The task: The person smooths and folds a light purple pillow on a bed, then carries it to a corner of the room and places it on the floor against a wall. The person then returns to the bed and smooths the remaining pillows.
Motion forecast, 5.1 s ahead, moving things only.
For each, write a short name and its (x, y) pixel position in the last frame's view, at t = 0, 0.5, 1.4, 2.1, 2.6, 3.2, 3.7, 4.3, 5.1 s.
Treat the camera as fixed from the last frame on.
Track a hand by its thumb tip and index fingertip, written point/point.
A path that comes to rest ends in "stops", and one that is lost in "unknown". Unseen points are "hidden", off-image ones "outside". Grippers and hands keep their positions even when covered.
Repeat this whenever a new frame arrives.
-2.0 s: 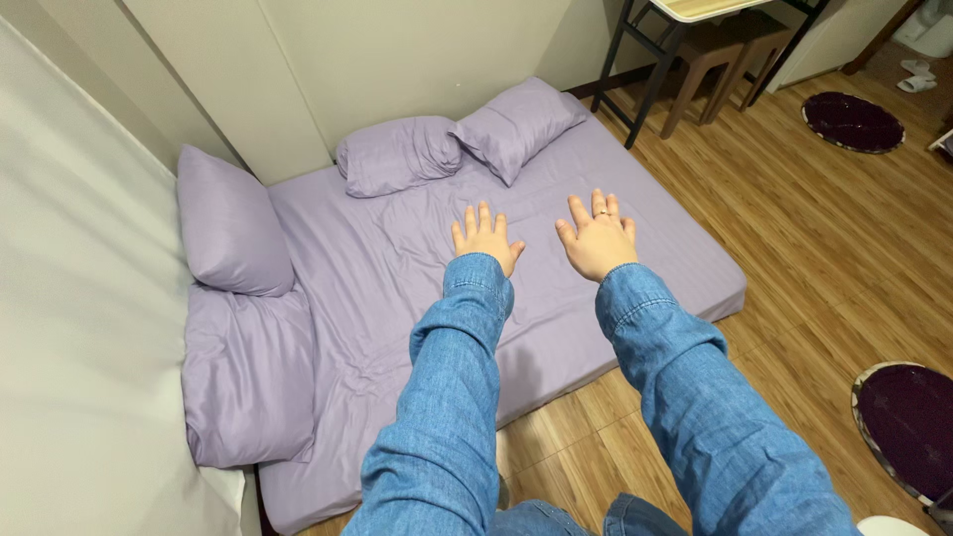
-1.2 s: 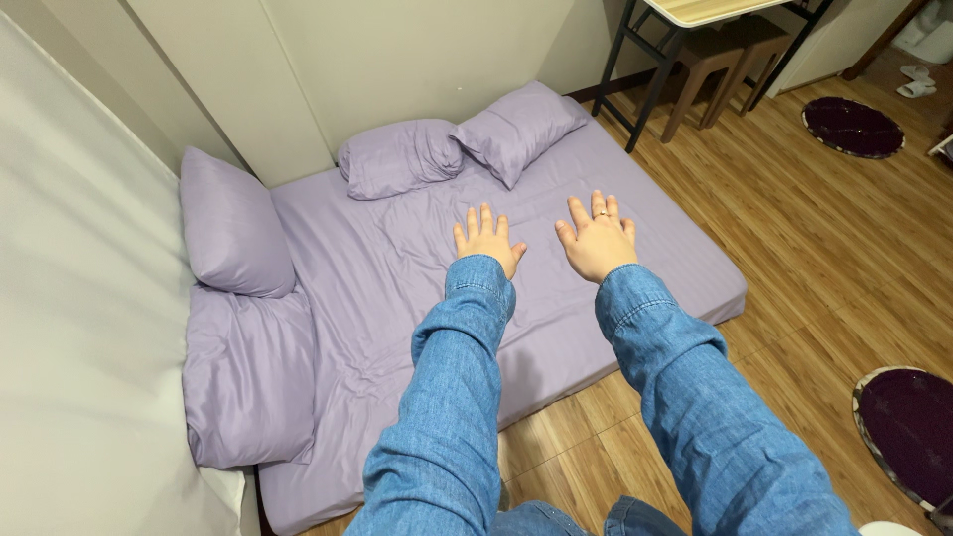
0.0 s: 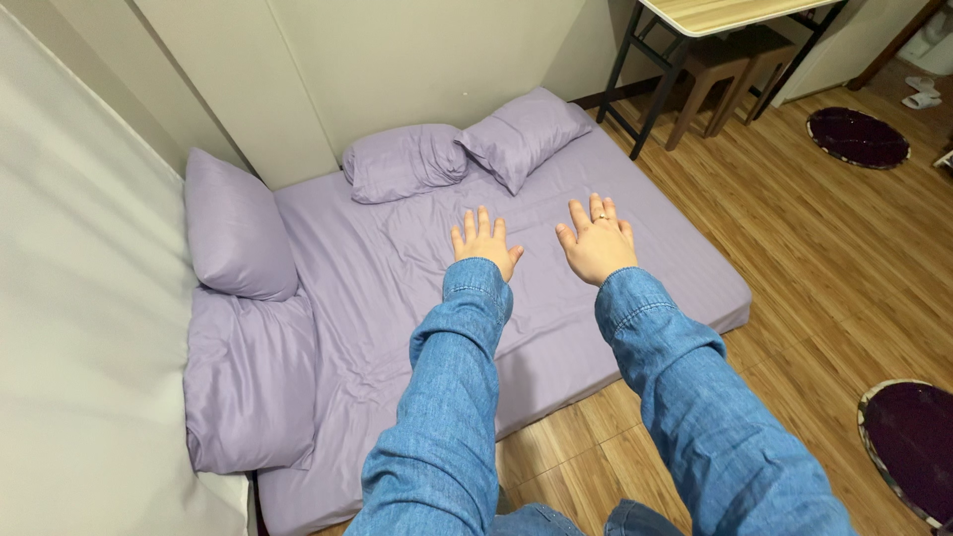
left hand: (520, 249)/(497, 218) (507, 264)/(484, 233) (419, 305)/(387, 281) (372, 275)/(338, 260) (363, 245)/(329, 234) (343, 246)/(310, 238) (316, 285)/(287, 280) (302, 314)/(277, 310) (284, 336)/(251, 334)
right hand: (560, 227)/(574, 201) (547, 243)/(560, 216) (453, 277)/(458, 248) (388, 244)/(390, 218) (370, 219)/(367, 197) (349, 217)/(345, 197) (320, 252)/(319, 232) (320, 267)/(319, 248) (314, 263)/(314, 248)

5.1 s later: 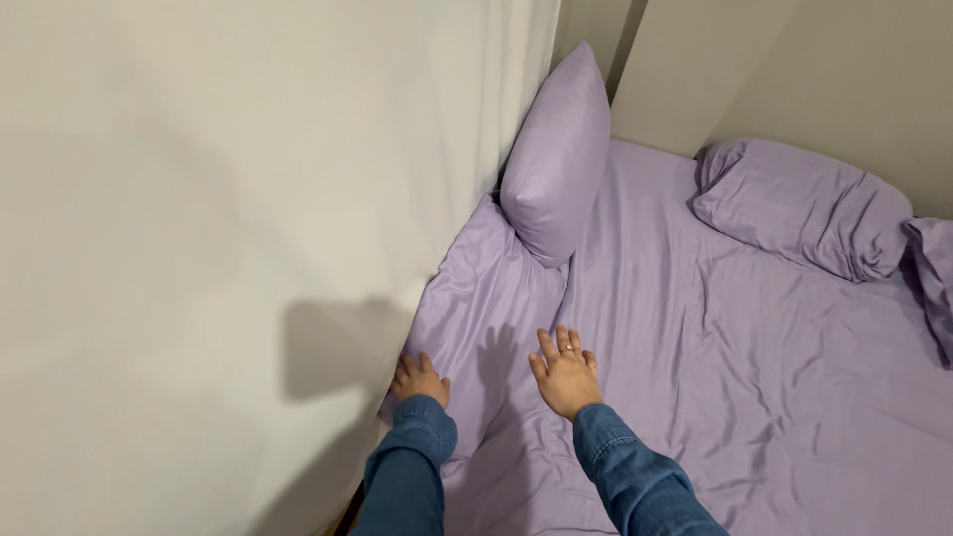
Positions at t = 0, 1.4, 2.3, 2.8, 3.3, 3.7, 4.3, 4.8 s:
light purple pillow: (479, 320) (479, 320) (522, 315) (588, 342) (555, 486) (546, 468) stops
left hand: (445, 380)/(420, 352) (424, 340)/(405, 336) (516, 343)/(509, 332) (582, 392)/(578, 396) (493, 351)/(502, 347) (548, 383)/(540, 350) (546, 377)/(539, 351) (516, 379)/(504, 350)
right hand: (534, 356)/(543, 331) (475, 351)/(481, 321) (547, 319)/(555, 295) (642, 308)/(653, 275) (621, 439)/(639, 405) (570, 401)/(591, 375) (549, 377)/(564, 354) (588, 396)/(607, 373)

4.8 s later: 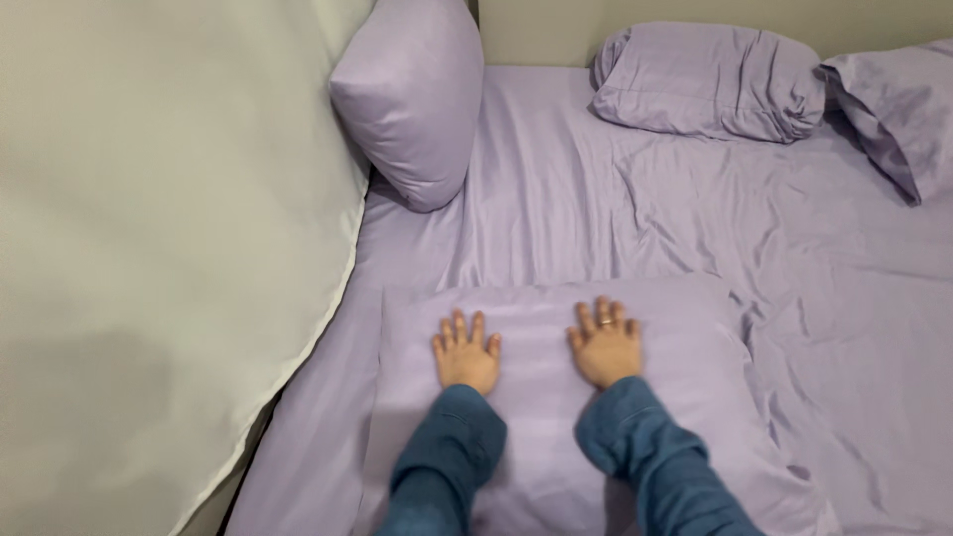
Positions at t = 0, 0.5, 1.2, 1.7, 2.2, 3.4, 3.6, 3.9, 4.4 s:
left hand: (497, 336)/(477, 312) (515, 332)/(496, 305) (437, 347)/(414, 330) (522, 428)/(505, 400) (478, 451)/(455, 419) (451, 464)/(426, 437) (433, 459)/(408, 431) (511, 462)/(484, 432) (448, 487)/(420, 459)
right hand: (572, 330)/(583, 304) (545, 329)/(553, 294) (613, 326)/(626, 301) (530, 425)/(536, 391) (572, 437)/(577, 400) (594, 420)/(598, 387) (586, 413)/(592, 379) (517, 456)/(519, 414) (616, 443)/(627, 407)

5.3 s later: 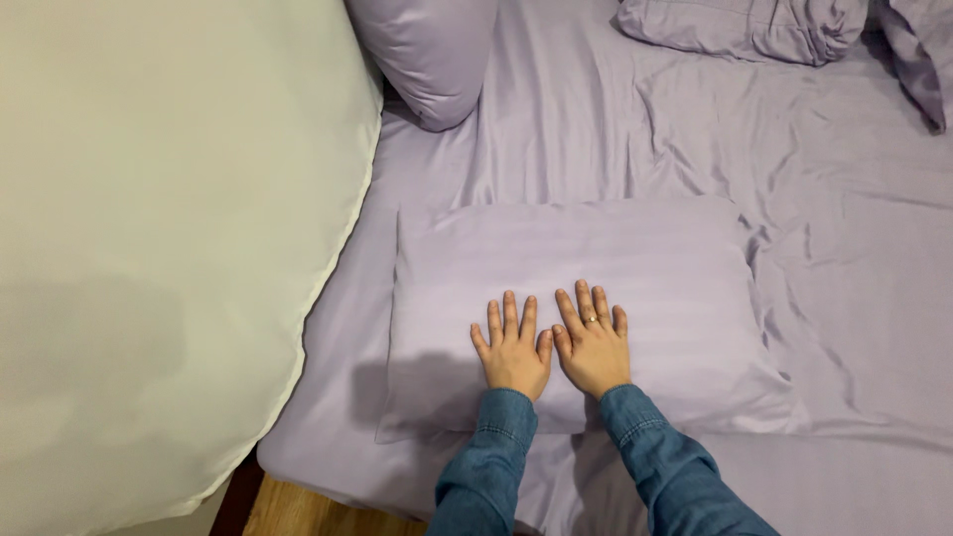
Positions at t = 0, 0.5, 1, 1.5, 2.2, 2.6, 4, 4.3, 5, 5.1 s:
left hand: (548, 331)/(530, 299) (473, 315)/(450, 287) (471, 318)/(426, 298) (473, 315)/(429, 297) (475, 314)/(435, 293) (474, 315)/(432, 294) (488, 224)/(476, 206) (463, 223)/(443, 208) (441, 219)/(420, 208) (443, 218)/(422, 205)
right hand: (558, 326)/(562, 291) (637, 301)/(650, 267) (458, 318)/(432, 293) (433, 287)/(407, 266) (418, 235)/(410, 222) (435, 231)/(426, 216) (496, 223)/(495, 201) (542, 217)/(542, 196) (608, 204)/(612, 186) (605, 200)/(610, 180)

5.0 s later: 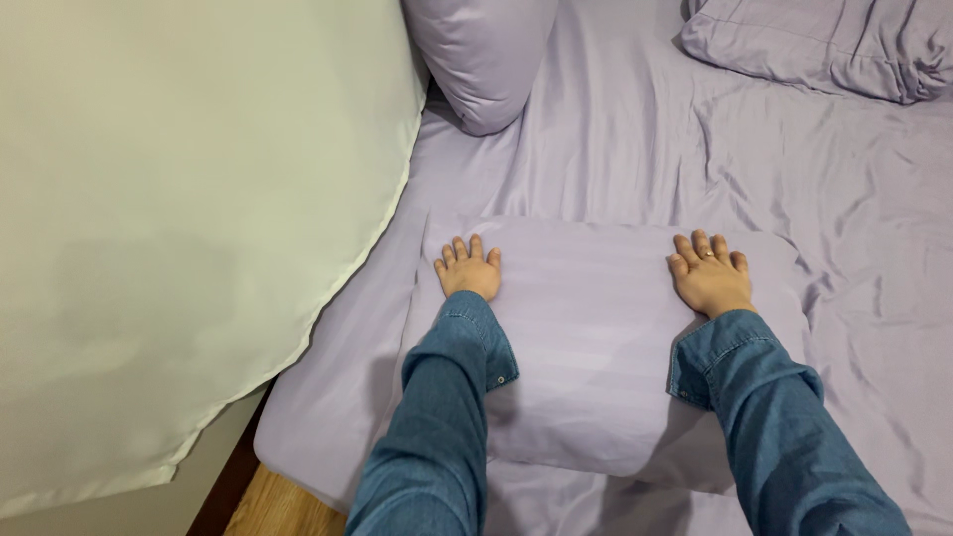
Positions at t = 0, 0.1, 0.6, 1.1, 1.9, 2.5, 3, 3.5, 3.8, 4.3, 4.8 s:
left hand: (494, 250)/(473, 235) (498, 249)/(476, 232) (558, 277)/(537, 253) (523, 263)/(502, 242) (517, 266)/(495, 245) (593, 334)/(574, 296) (586, 326)/(566, 289) (542, 321)/(521, 288) (538, 317)/(518, 285) (561, 347)/(541, 307) (629, 405)/(622, 360)
right hand: (675, 258)/(680, 238) (673, 254)/(679, 232) (611, 274)/(614, 251) (681, 270)/(688, 249) (739, 279)/(751, 260) (657, 336)/(667, 296) (677, 339)/(692, 305) (719, 349)/(738, 318) (757, 361)/(777, 332) (746, 382)/(773, 342) (636, 412)/(643, 370)

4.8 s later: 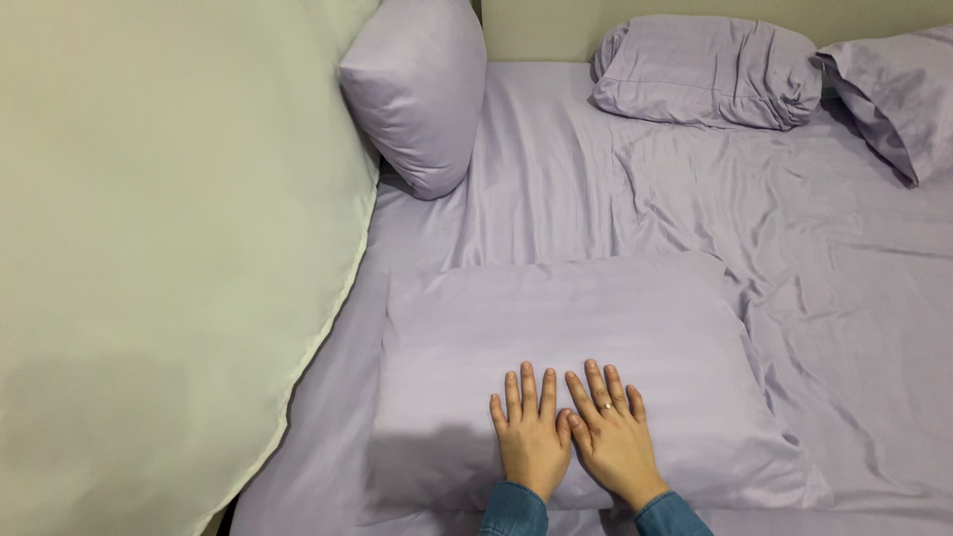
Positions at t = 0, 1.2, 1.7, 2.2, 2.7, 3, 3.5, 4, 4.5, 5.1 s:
left hand: (565, 410)/(549, 371) (472, 386)/(448, 354) (528, 428)/(515, 382) (570, 448)/(560, 406) (499, 440)/(481, 403) (482, 441)/(462, 406) (491, 446)/(469, 408) (497, 440)/(478, 402) (507, 423)/(488, 387) (516, 368)/(500, 338)
right hand: (572, 414)/(569, 375) (701, 396)/(718, 365) (648, 440)/(650, 392) (582, 449)/(580, 409) (668, 432)/(682, 396) (684, 434)/(700, 400) (541, 461)/(518, 423) (483, 395)/(471, 364) (497, 356)/(494, 327) (520, 357)/(516, 329)

